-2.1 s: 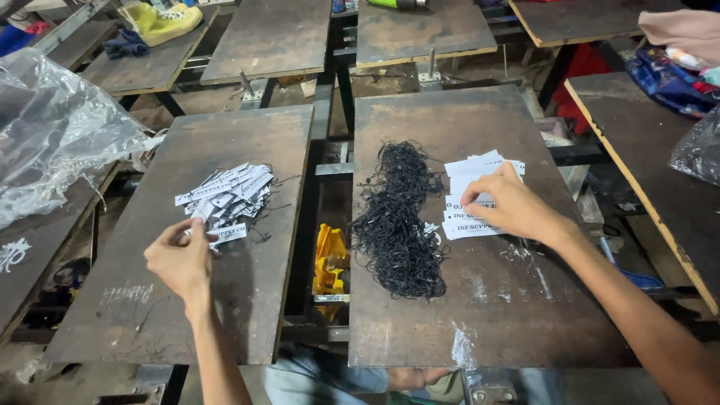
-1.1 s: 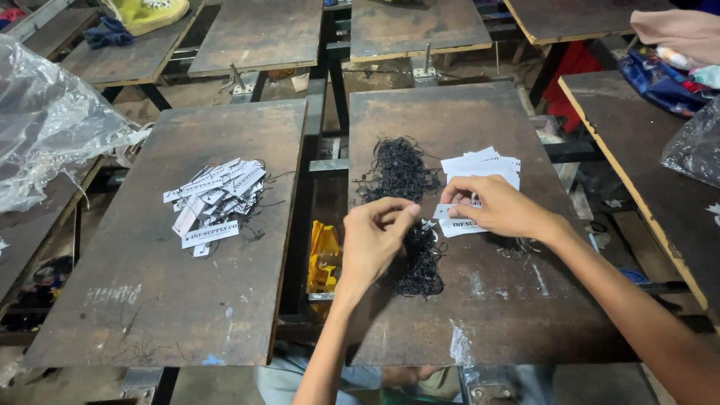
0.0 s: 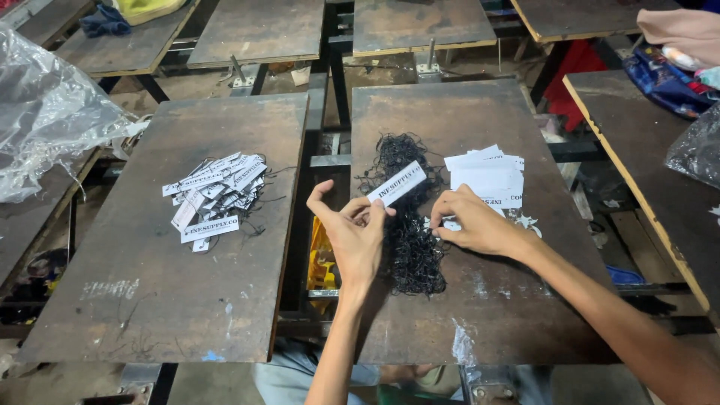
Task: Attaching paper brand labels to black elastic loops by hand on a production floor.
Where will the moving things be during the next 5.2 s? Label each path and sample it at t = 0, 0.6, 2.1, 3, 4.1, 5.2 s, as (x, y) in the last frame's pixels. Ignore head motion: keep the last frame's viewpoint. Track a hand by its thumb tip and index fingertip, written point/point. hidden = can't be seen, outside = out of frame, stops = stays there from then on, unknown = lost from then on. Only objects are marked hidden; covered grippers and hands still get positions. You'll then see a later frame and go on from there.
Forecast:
white paper brand label: (397, 185) (392, 187) (440, 225) (433, 196) (450, 169) (434, 187)
black elastic loop: (431, 230) (436, 199) (420, 210) (440, 201) (415, 221) (423, 226)
left hand: (380, 205)/(334, 181) (374, 203)/(387, 191) (413, 199)/(426, 227) (416, 225)/(423, 192) (404, 220)/(390, 182) (401, 224)/(380, 181)
right hand: (437, 231)/(437, 234) (450, 203)/(441, 193) (432, 206)/(424, 203) (464, 173)/(460, 167) (463, 174)/(448, 176) (439, 231)/(426, 187)

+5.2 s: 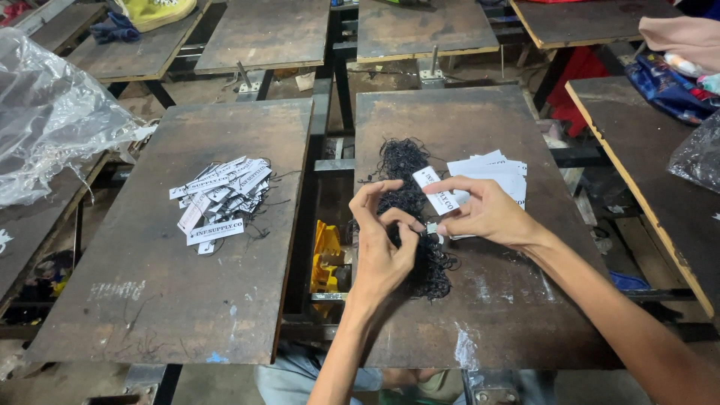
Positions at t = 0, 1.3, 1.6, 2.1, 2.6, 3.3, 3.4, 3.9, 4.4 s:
white paper brand label: (436, 191) (438, 185) (431, 202) (435, 212) (439, 211) (432, 218) (433, 218) (444, 215) (448, 214)
black elastic loop: (425, 231) (421, 217) (422, 218) (404, 212) (405, 215) (407, 212) (410, 210) (436, 156) (454, 140)
left hand: (403, 228)/(383, 185) (413, 221)/(393, 186) (423, 221)/(393, 187) (404, 215)/(367, 180) (404, 218)/(370, 182) (404, 218)/(393, 197) (406, 219)/(399, 199) (410, 215)/(412, 208) (411, 219)/(416, 220)
right hand: (441, 236)/(428, 192) (434, 209)/(426, 180) (430, 216)/(421, 206) (441, 214)/(432, 203) (439, 216)/(430, 203) (414, 213)/(411, 212) (416, 212)/(415, 210) (456, 130)/(456, 122) (487, 87)/(486, 88)

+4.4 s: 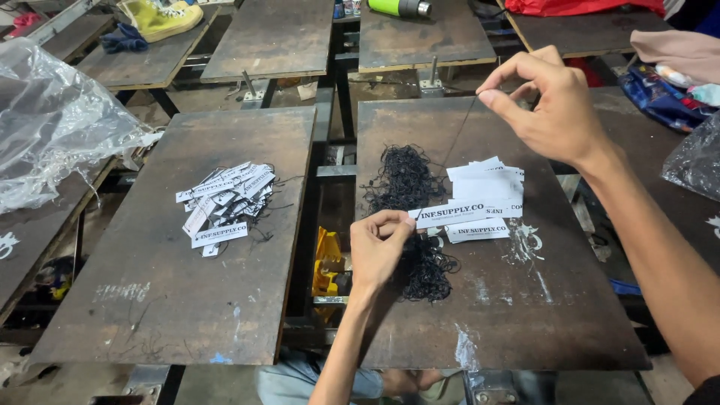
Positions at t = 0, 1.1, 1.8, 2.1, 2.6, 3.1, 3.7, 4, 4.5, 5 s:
white paper brand label: (449, 214) (429, 209) (351, 189) (236, 191) (207, 243) stops
black elastic loop: (454, 143) (409, 204) hidden hidden hidden hidden hidden hidden hidden hidden
black elastic loop: hidden hidden hidden hidden hidden (433, 242) (446, 216) (451, 208) (440, 225) (430, 232)
left hand: (412, 219)/(417, 220) (393, 208)/(400, 202) (321, 206)/(327, 199) (203, 209)/(204, 203) (161, 232)/(152, 228) (273, 221)/(275, 217) (396, 231)/(406, 237) (441, 213)/(452, 258) (417, 182)/(424, 180) (409, 178)/(413, 170)
right hand: (486, 93)/(484, 94) (450, 178)/(445, 176) (441, 208)/(433, 200) (445, 209)/(439, 203) (451, 210)/(446, 206) (439, 244)/(442, 249) (455, 217)/(459, 217) (461, 203)/(465, 206) (469, 269)/(476, 275) (451, 288)/(451, 289)

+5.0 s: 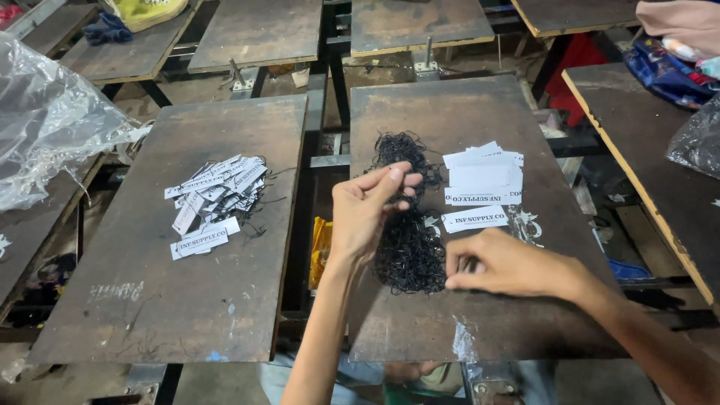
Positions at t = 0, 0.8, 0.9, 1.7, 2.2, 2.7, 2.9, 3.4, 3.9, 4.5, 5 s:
white paper brand label: (475, 218) (471, 219) (471, 219) (462, 206) (464, 206) (456, 209) (455, 208) (456, 203) (450, 208) (434, 188) (430, 192)
black elastic loop: (425, 226) (429, 203) (430, 206) (428, 208) (434, 212) (428, 206) (427, 206) (435, 176) (454, 130) (410, 193) (408, 191)
left hand: (402, 172)/(406, 162) (427, 204)/(429, 197) (429, 205)/(431, 196) (425, 209)/(432, 208) (436, 215)/(441, 204) (430, 214)/(430, 205) (428, 213)/(430, 202) (425, 214)/(428, 202) (416, 209)/(418, 213) (405, 203)/(404, 200) (402, 203)/(403, 196)
right hand: (448, 283)/(448, 283) (482, 220)/(483, 212) (479, 219)/(480, 211) (453, 204)/(449, 197) (457, 200)/(449, 195) (432, 204)/(425, 200) (432, 203)/(431, 203) (449, 156)/(452, 153) (485, 85)/(490, 85) (480, 151)/(480, 148) (461, 195)/(459, 198)

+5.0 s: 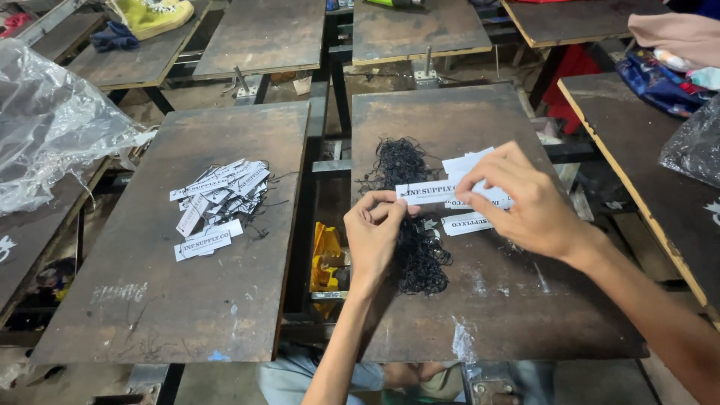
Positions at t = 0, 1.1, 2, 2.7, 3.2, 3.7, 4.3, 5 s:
white paper brand label: (431, 192) (266, 184) (208, 236) stops
black elastic loop: hidden hidden (444, 236) (450, 227) (446, 213) (430, 224) (407, 187) (431, 214)
left hand: (404, 204)/(404, 197) (247, 205)/(251, 203) (249, 222)/(249, 215) (386, 225)/(393, 219) (434, 226)/(456, 220) (390, 181)/(399, 172) (399, 183)/(402, 173) (430, 216)/(429, 205)
right hand: (460, 196)/(459, 198) (459, 209)/(452, 199) (452, 235)/(449, 238) (460, 230)/(461, 226) (455, 213)/(458, 209) (467, 266)/(462, 262) (470, 244)/(464, 238) (471, 231)/(471, 218)

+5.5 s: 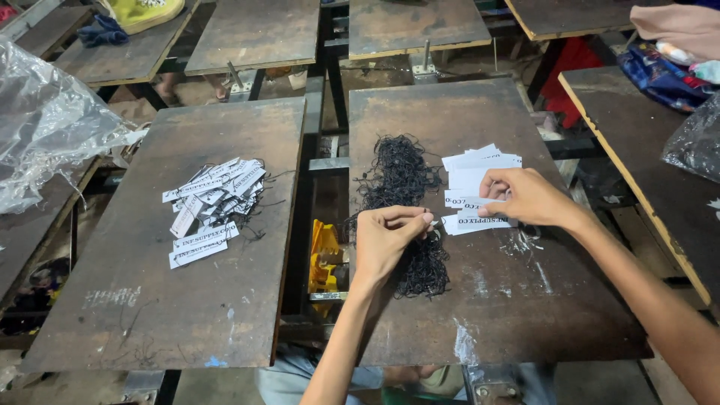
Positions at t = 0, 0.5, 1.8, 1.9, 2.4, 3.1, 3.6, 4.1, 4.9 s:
white paper brand label: (484, 208) (497, 190) (456, 199) (457, 199) (453, 200) (447, 211) (447, 216) (420, 188) (430, 202)
black elastic loop: (431, 216) (431, 216) (424, 214) (426, 215) (424, 210) (421, 198) (461, 138) (399, 190) (416, 173)
left hand: (432, 219)/(430, 209) (430, 220)/(428, 208) (426, 216)/(429, 201) (428, 218)/(428, 201) (421, 218)/(420, 195) (413, 213)/(415, 212) (409, 212)/(413, 214) (389, 198)/(391, 192) (395, 200)/(400, 198)
right hand: (483, 213)/(483, 200) (484, 186)/(479, 175) (464, 195)/(466, 181) (464, 193)/(464, 179) (467, 197)/(465, 180) (432, 201)/(434, 201) (491, 95)/(498, 95) (464, 196)/(463, 194) (441, 144)/(446, 147)

